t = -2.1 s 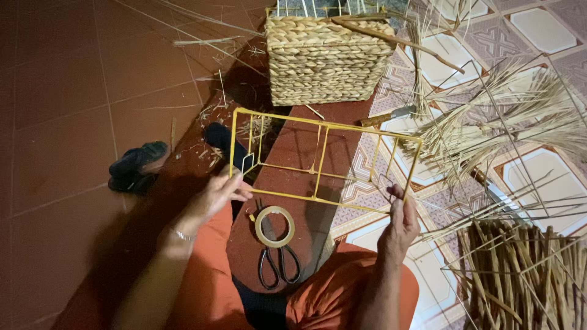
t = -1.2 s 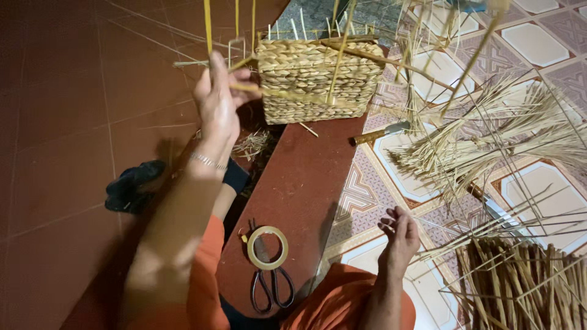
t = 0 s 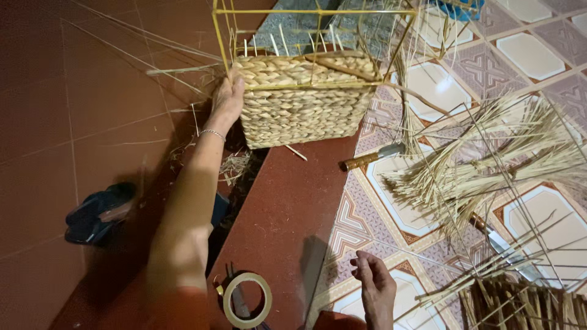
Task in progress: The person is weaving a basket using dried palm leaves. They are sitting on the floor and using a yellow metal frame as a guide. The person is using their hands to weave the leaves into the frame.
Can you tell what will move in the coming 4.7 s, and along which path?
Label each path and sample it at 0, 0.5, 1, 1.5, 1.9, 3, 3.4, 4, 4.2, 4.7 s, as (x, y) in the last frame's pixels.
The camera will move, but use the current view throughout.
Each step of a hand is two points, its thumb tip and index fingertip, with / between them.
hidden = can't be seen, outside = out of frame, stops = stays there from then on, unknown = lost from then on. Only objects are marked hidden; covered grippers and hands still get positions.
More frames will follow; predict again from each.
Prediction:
yellow metal box frame: (314, 44) (328, 51) (318, 51) (316, 50) (307, 61) (303, 36) (303, 36) (303, 36) (303, 36) hidden
thin pale wire box frame: (486, 202) (486, 202) (486, 202) (486, 202) (486, 202) (486, 202) (479, 188) (467, 185) (417, 216) (316, 234)
left hand: (243, 76)/(239, 68) (258, 98)/(253, 96) (264, 99)/(246, 84) (264, 104)/(261, 103) (267, 111)/(262, 112) (244, 173)/(236, 145) (245, 193)/(240, 168) (233, 199)/(224, 170) (179, 194)/(156, 149) (100, 287)/(161, 252)
right hand: (363, 259)/(358, 254) (357, 261)/(352, 256) (361, 262)/(356, 257) (361, 263)/(357, 257) (365, 262)/(361, 256) (529, 248)/(541, 268) (516, 221)/(506, 218) outside/(581, 289) outside outside/(457, 314)

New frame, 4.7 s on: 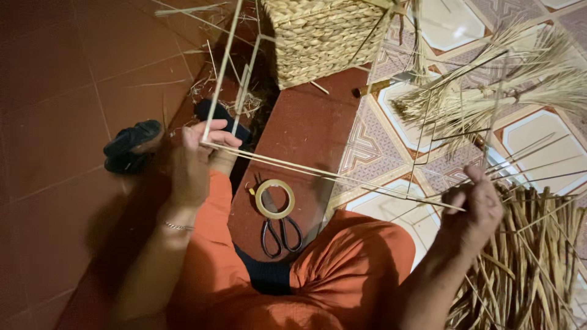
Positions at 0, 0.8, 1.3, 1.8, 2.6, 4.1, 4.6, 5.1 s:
thin pale wire box frame: (353, 115) (339, 140) (342, 139) (351, 132) stops
roll of yellow tape: (274, 199) (274, 199) (274, 199) (275, 203) (309, 204) (392, 194) (390, 191) (385, 190)
left hand: (189, 133)/(226, 123) (244, 148)/(251, 147) (254, 191)/(253, 190) (269, 205)/(260, 204) (315, 217)/(310, 213) (399, 199)/(399, 191) (396, 196)/(396, 188) (393, 195)/(394, 187)
right hand: (483, 185)/(471, 175) (421, 180)/(414, 176) (416, 187)/(425, 184) (353, 198)/(353, 194) (339, 214)/(337, 212) (436, 197)/(431, 199) (434, 198)/(443, 198) (429, 199)/(429, 195)

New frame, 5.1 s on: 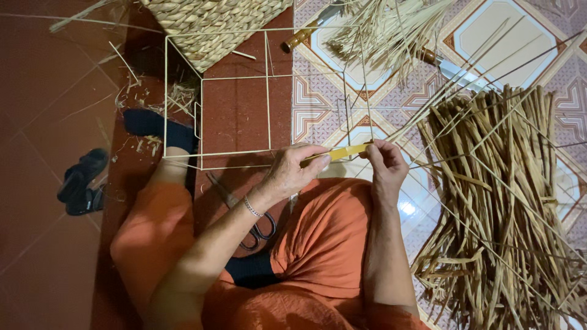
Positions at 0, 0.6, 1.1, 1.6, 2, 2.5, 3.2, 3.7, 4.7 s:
roll of yellow tape: (316, 157) (274, 166) (201, 181) (153, 184) (144, 159) (144, 160) (193, 198) (191, 195) (181, 176)
left hand: (326, 160)/(327, 150) (293, 160)/(293, 164) (200, 173)/(205, 178) (166, 178)/(159, 182) (171, 155)/(140, 164) (166, 151)/(162, 144) (212, 194)/(207, 192) (211, 186)/(206, 187) (204, 166)/(198, 169)
right hand: (374, 147)/(374, 143) (372, 146)/(374, 147) (381, 144)/(384, 147) (386, 144)/(389, 146) (384, 143)/(385, 149) (382, 141)/(386, 144) (405, 125)/(408, 127) (252, 219)/(261, 205) (257, 241)/(230, 220)

